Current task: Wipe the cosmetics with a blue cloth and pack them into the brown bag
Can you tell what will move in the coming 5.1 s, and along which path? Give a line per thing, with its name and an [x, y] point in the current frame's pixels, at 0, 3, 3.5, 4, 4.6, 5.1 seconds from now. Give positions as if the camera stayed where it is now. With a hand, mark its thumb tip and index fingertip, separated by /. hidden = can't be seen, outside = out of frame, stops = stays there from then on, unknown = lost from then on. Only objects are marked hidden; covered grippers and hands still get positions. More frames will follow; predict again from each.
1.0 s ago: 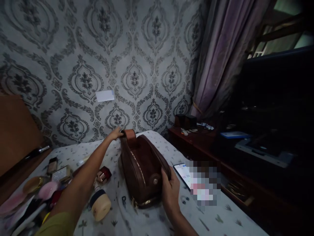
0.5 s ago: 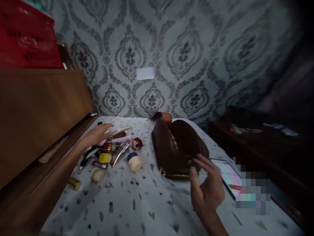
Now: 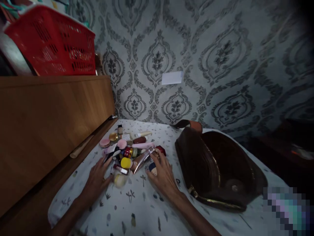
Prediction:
red jar with rose-gold lid: [160, 151] hidden [166, 137] [160, 150] [155, 161] [157, 161]
cream jar with navy lid: [154, 170] [163, 150] [161, 141] stops
left hand: [112, 175]/[112, 158] [161, 154]/[165, 144] [136, 141]/[139, 136] [118, 131]/[118, 125] [124, 183]/[132, 163] [118, 147]/[121, 142]
right hand: [149, 170]/[150, 154] [162, 138]/[166, 138] [170, 133]/[168, 136] [166, 144]/[161, 147] [162, 153]/[153, 156] [164, 153]/[157, 154]

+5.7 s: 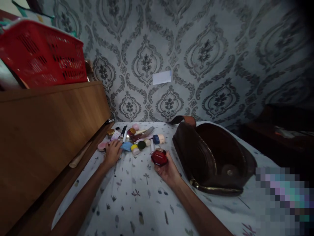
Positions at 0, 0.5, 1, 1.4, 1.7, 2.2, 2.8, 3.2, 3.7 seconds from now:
blue cloth: [127, 146] [111, 143] [107, 146] [126, 146] [133, 143] [150, 142] [112, 146] [129, 149] [151, 165]
left hand: [121, 150]/[124, 147] [105, 145]/[107, 142] [105, 146]/[105, 144] [122, 146]/[123, 143] [129, 144]/[132, 142] [147, 147]/[151, 145] [105, 146]/[108, 144] [125, 146]/[127, 144] [152, 163]/[153, 156]
right hand: [165, 149]/[158, 152] [165, 150]/[157, 151] [165, 150]/[158, 152] [165, 150]/[156, 152] [164, 150]/[157, 153] [166, 150]/[158, 151] [165, 150]/[158, 152] [159, 151]/[155, 152] [158, 152]/[153, 153]

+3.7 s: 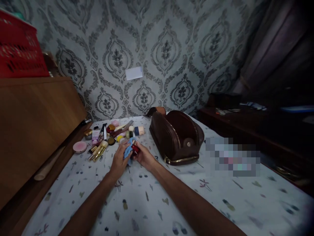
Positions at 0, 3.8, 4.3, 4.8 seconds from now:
blue cloth: [128, 151] [122, 155] [115, 160] [116, 157]
left hand: [132, 151]/[132, 145] [123, 146]/[119, 152] [113, 146]/[114, 148] [118, 150]/[115, 150]
right hand: [136, 141]/[133, 143] [131, 154]/[134, 148] [135, 148]/[135, 144] [135, 147]/[136, 145]

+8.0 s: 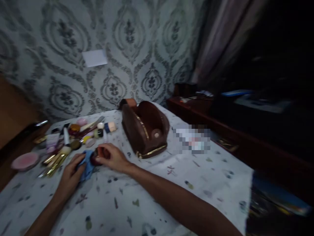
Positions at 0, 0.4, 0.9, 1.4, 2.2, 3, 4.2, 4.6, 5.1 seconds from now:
blue cloth: [86, 165] [86, 164] [87, 164] [88, 162] [89, 162] [90, 162] [92, 158] stops
left hand: [86, 163]/[88, 158] [85, 162]/[92, 156] [85, 164]/[91, 164] [86, 164]/[93, 155] [86, 164]/[93, 154] [87, 165]/[95, 155] stops
right hand: [94, 161]/[96, 148] [95, 159]/[95, 149] [95, 167]/[93, 153] [97, 155]/[99, 143] [96, 157]/[100, 149] [98, 154]/[100, 146] [98, 151]/[103, 148] [99, 154]/[100, 146] [99, 151]/[103, 150]

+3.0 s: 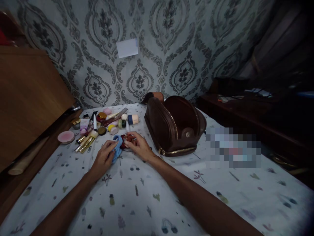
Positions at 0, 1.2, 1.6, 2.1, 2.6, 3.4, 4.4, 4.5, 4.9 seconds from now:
blue cloth: [117, 147] [119, 144] [117, 144] [118, 144] [118, 145] [119, 143] [113, 149] [113, 151] [112, 154]
right hand: [125, 142]/[126, 135] [125, 140]/[129, 137] [125, 142]/[126, 135] [126, 139]/[128, 140] [125, 143]/[126, 135] [128, 134]/[130, 141] [126, 137]/[127, 139] [126, 138]/[127, 136] [121, 149]/[119, 137]

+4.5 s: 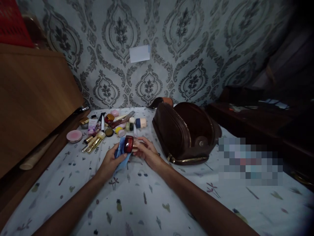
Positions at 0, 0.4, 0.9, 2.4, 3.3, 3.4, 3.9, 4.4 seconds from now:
red jar with rose-gold lid: [130, 145] [130, 147] [131, 149] [131, 153] [133, 149] [134, 148] [135, 153] [133, 153]
blue cloth: [122, 154] [121, 157] [119, 163] [121, 155] [121, 154] [122, 152] [127, 153] [126, 151]
left hand: [128, 152]/[127, 142] [125, 147]/[129, 143] [123, 146]/[125, 145] [128, 154]/[128, 144] [119, 151]/[123, 141] [118, 154]/[122, 137] [129, 156]/[131, 143] [125, 156]/[130, 148]
right hand: [136, 142]/[136, 140] [130, 153]/[128, 140] [126, 158]/[128, 140] [127, 161]/[129, 144] [134, 144]/[133, 148] [135, 142]/[134, 148] [135, 144]/[133, 152] [132, 146]/[134, 152]

